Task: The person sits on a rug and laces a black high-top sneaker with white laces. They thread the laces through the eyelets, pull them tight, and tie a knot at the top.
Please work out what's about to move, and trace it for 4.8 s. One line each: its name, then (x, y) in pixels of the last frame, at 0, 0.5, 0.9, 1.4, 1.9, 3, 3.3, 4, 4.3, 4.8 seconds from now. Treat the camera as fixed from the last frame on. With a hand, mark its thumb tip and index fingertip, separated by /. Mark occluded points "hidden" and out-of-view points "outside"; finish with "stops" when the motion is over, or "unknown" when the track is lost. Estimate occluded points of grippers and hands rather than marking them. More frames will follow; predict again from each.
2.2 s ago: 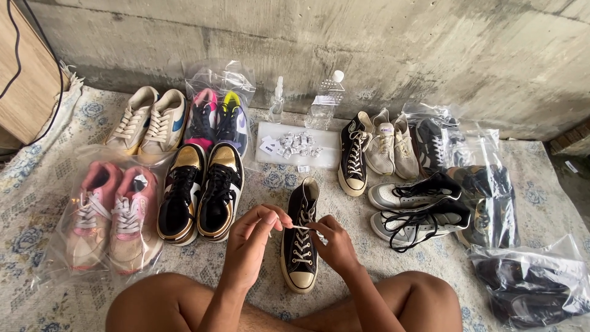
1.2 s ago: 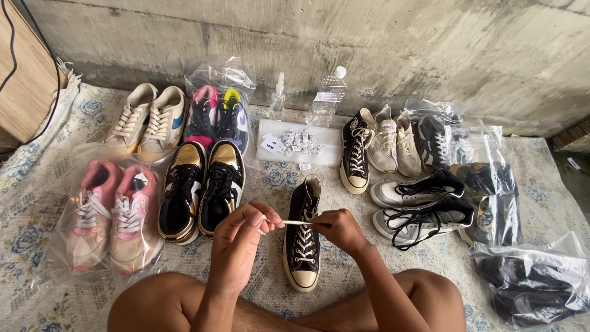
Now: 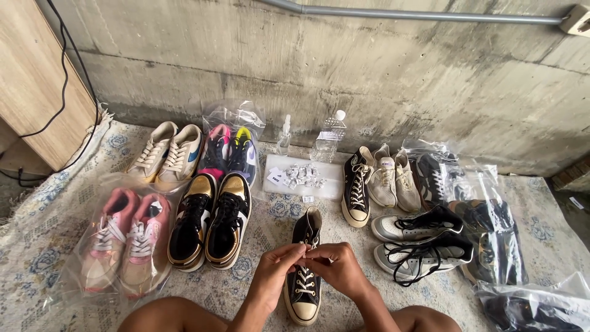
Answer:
left hand: (303, 252)/(307, 253) (288, 242)/(292, 246) (267, 235)/(272, 235) (267, 237)/(268, 232) (263, 237)/(257, 228) (257, 235)/(256, 219) (246, 231)/(247, 219) (246, 234)/(247, 222) (265, 238)/(265, 229) (286, 250)/(287, 240)
right hand: (304, 264)/(301, 258) (320, 294)/(322, 296) (325, 305)/(327, 306) (326, 306)/(325, 298) (326, 306)/(324, 295) (324, 304)/(323, 296) (325, 296)/(324, 290) (328, 289)/(321, 277) (327, 292)/(324, 282) (330, 275)/(326, 267)

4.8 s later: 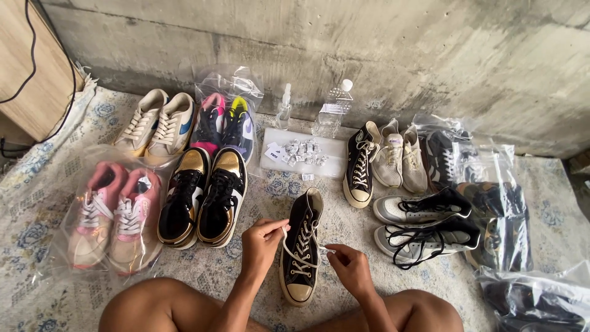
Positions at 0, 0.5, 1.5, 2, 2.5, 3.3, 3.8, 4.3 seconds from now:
white shoelace: (302, 247) (300, 246) (304, 240) (303, 239) (305, 231) stops
left hand: (284, 231)/(286, 221) (292, 234)/(292, 225) (307, 222)/(307, 218) (301, 217)/(306, 217) (293, 208)/(294, 204) (297, 212)/(290, 185) (304, 219)/(298, 191) (304, 218)/(301, 194)
right hand: (330, 256)/(326, 248) (310, 218)/(312, 207) (316, 221)/(310, 215) (318, 219)/(314, 217) (343, 215)/(344, 215) (365, 239)/(365, 237) (362, 260)/(363, 265) (319, 218)/(319, 212)

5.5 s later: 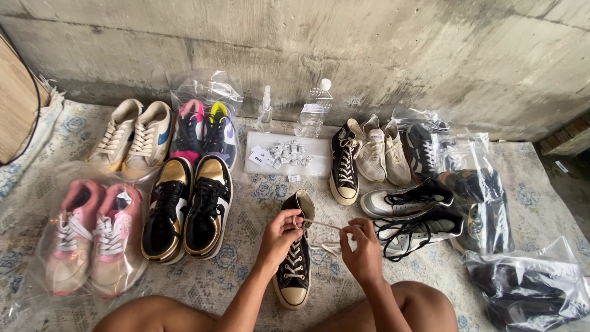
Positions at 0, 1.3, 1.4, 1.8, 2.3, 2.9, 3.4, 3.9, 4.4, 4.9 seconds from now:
left hand: (301, 234)/(301, 213) (293, 224)/(291, 219) (294, 226)/(291, 220) (293, 224)/(294, 222) (291, 218)/(291, 212) (292, 224)/(301, 211) (298, 232)/(298, 217) (297, 230)/(298, 220) (305, 238)/(296, 218) (298, 233)/(294, 233)
right hand: (341, 235)/(343, 233) (326, 228)/(328, 220) (318, 221)/(317, 215) (306, 222)/(304, 222) (308, 215)/(307, 216) (309, 217)/(307, 216) (308, 223)/(310, 223) (315, 219)/(320, 220) stops

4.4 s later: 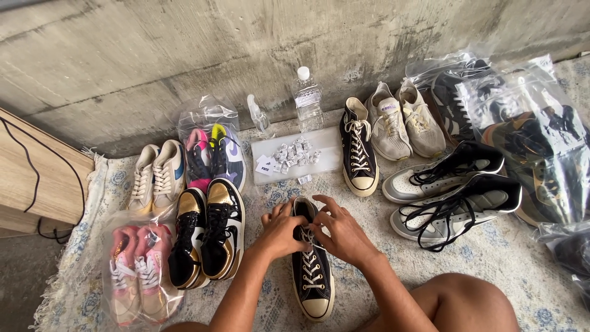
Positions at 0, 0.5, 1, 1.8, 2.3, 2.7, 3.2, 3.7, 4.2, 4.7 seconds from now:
left hand: (314, 247)/(305, 226) (309, 241)/(305, 242) (298, 243)/(299, 236) (300, 240)/(298, 231) (303, 240)/(301, 233) (303, 231)/(297, 227) (300, 231)/(298, 233) (301, 233)/(299, 236) (302, 246)/(300, 246) (303, 254)/(302, 256)
right hand: (314, 228)/(319, 228) (312, 227)/(319, 229) (316, 229)/(317, 230) (316, 231)/(311, 228) (311, 244)/(307, 240) (308, 242)/(310, 234) (308, 235)/(309, 232) (311, 230)/(311, 230) (316, 243)/(313, 242) (317, 251)/(314, 251)

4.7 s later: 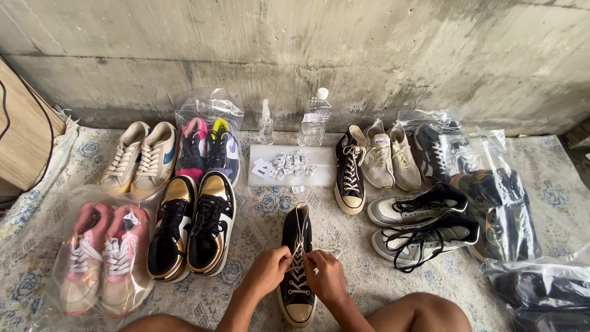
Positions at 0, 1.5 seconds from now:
white shoelace: (298, 261) (313, 257)
left hand: (289, 262)/(288, 265) (327, 212)/(333, 215)
right hand: (307, 260)/(305, 260) (336, 204)/(325, 213)

